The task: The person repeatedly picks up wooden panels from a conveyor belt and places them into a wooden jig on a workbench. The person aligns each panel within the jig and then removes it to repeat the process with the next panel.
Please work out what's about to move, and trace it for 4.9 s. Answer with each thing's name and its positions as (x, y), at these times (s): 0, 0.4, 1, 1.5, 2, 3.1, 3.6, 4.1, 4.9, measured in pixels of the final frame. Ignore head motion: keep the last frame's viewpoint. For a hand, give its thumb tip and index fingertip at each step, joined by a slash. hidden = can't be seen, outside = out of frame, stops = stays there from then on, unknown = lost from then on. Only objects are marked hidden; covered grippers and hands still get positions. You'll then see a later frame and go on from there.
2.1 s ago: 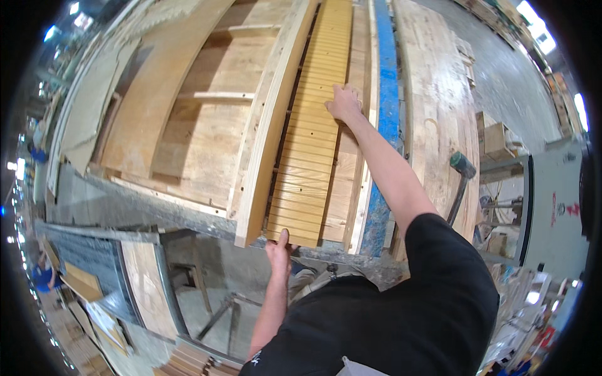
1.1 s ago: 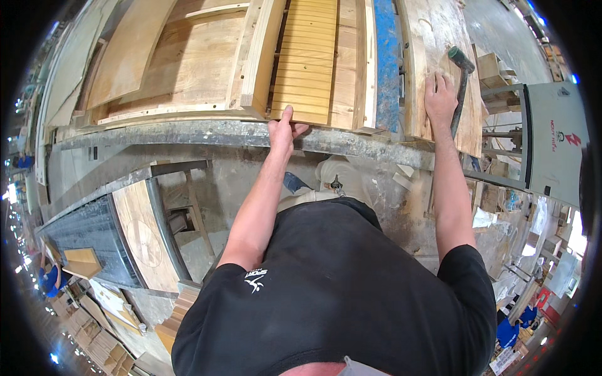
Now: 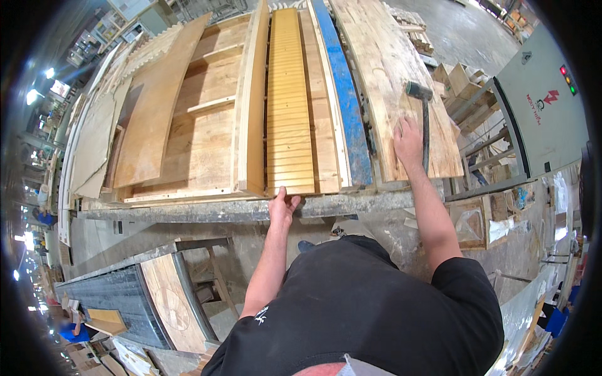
grooved yellow wooden panel: (288, 99) (288, 92) (289, 95) (289, 94) (289, 96) (287, 96) (288, 95) (287, 91) (284, 86)
left hand: (283, 187)/(288, 188) (281, 189)/(287, 190) (283, 190)/(285, 191) (288, 190)/(283, 187) (289, 190)/(285, 188) (288, 190)/(286, 189) (285, 189)/(285, 187) (278, 188)/(284, 185) (271, 198)/(281, 197)
right hand: (399, 128)/(402, 120) (398, 131)/(402, 122) (400, 130)/(402, 122) (399, 129)/(403, 123) (400, 129)/(402, 122) (400, 129)/(403, 121) (400, 130)/(403, 120) (306, 84)/(310, 74) (286, 59)/(298, 61)

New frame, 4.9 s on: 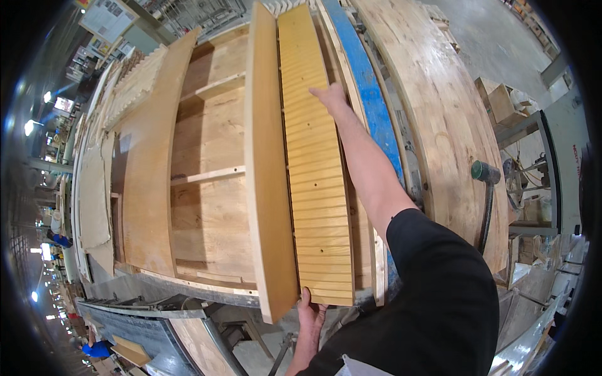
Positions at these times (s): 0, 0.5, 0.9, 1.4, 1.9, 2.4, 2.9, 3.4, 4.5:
grooved yellow wooden panel: (312, 139) (316, 138) (320, 136) (318, 135) (321, 143) (329, 212) (327, 230) (330, 229) (326, 154)
smooth wooden side board: (268, 146) (268, 146) (268, 146) (274, 137) (279, 149) (289, 212) (275, 215) (282, 211) (278, 141)
left hand: (303, 289)/(313, 281) (325, 291)/(328, 286) (286, 260)/(257, 239) (282, 192)/(266, 178) (283, 192)/(269, 178) (300, 232)/(278, 215) (285, 286)/(270, 269) (289, 288)/(274, 274) (285, 287)/(269, 273)
right hand: (311, 90)/(326, 90) (313, 92)/(324, 91) (318, 95)/(330, 95) (315, 93)/(330, 92) (315, 100)/(329, 97) (331, 226)/(359, 198) (340, 274)/(346, 267) (345, 273)/(353, 271) (331, 176)/(349, 166)

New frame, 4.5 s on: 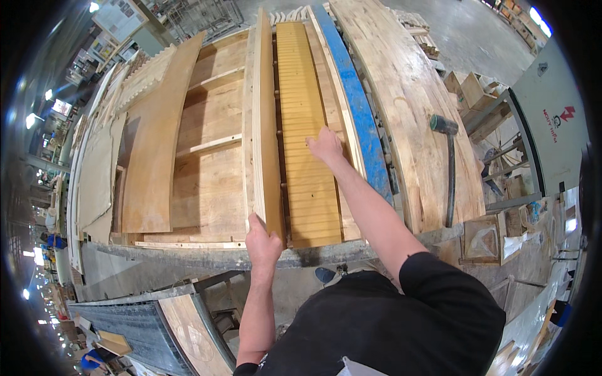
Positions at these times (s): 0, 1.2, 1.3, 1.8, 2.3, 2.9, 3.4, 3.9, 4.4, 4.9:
smooth wooden side board: (266, 122) (265, 136) stops
left hand: (271, 232)/(257, 217) (289, 273)/(274, 271) (306, 269)/(304, 270) (305, 241)/(307, 242) (319, 247)/(318, 241) (314, 249)/(310, 244) (312, 248)/(309, 244) (313, 248)/(312, 244) (313, 248)/(310, 244) (309, 245)/(306, 241)
right hand: (309, 141)/(324, 134) (307, 91)/(319, 95) (306, 92)/(317, 96) (309, 91)/(318, 95) (305, 85)/(315, 91) (300, 89)/(312, 94) (297, 87)/(312, 94) (299, 88)/(313, 94) (299, 87)/(313, 94) (301, 85)/(316, 78)

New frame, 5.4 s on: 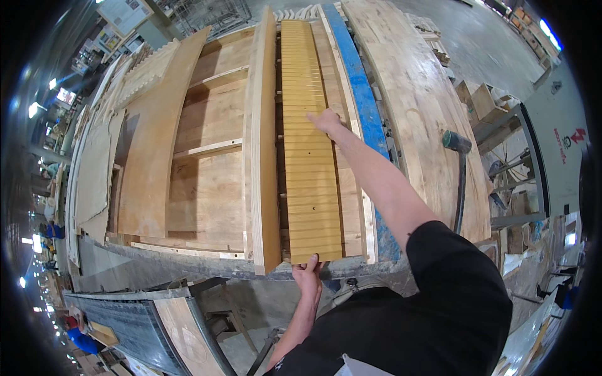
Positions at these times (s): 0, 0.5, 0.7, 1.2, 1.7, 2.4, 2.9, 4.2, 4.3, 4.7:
grooved yellow wooden panel: (306, 132) (309, 129) (310, 128) (309, 125) (306, 128) (301, 138) (309, 179) (305, 139) stops
left hand: (314, 257)/(308, 252) (329, 262)/(324, 254) (327, 262)/(323, 255) (325, 262)/(320, 254) (316, 261)/(312, 256) (311, 255)/(305, 248) (309, 245)/(307, 240) (302, 245)/(301, 241) stops
right hand: (307, 116)/(321, 117) (311, 92)/(319, 100) (311, 93)/(322, 100) (310, 94)/(328, 101) (306, 95)/(321, 103) (376, 99)/(385, 90) (484, 198)/(489, 201) (480, 202)/(485, 207) stops

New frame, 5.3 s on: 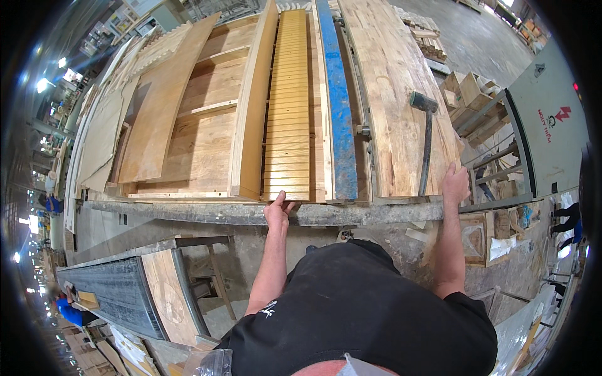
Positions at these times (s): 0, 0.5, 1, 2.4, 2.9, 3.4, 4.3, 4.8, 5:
grooved yellow wooden panel: (289, 99) (287, 98) (288, 119) (284, 109) (282, 110) (283, 101) (281, 101) (283, 103) (285, 104)

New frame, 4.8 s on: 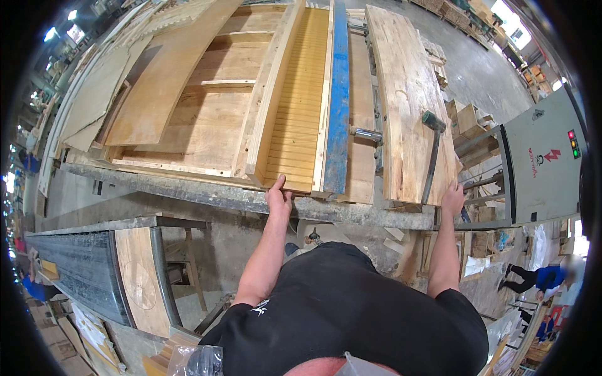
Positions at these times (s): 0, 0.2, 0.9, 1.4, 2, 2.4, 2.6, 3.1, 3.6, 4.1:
grooved yellow wooden panel: (302, 94) (303, 88) (296, 71) (301, 5) (153, 99) (111, 300) (119, 346) (108, 333) (56, 272) (53, 256)
smooth wooden side board: (275, 88) (277, 84) (273, 60) (277, 7) (123, 94) hidden hidden (94, 365) (52, 285) (53, 266)
left hand: (282, 177)/(275, 174) (284, 177)/(280, 175) (283, 178)/(283, 177) (261, 154)/(252, 147) (169, 246)/(165, 219) outside outside outside (127, 299)/(129, 299) (101, 268)/(103, 271)
right hand: (454, 180)/(456, 187) (455, 183)/(458, 187) (430, 126)/(435, 124) (317, 44)/(309, 49) (299, 50)/(288, 51) (106, 135)/(99, 127) (70, 261)/(62, 243) (105, 303)/(105, 303) (84, 261)/(86, 256) (140, 218)/(141, 219)

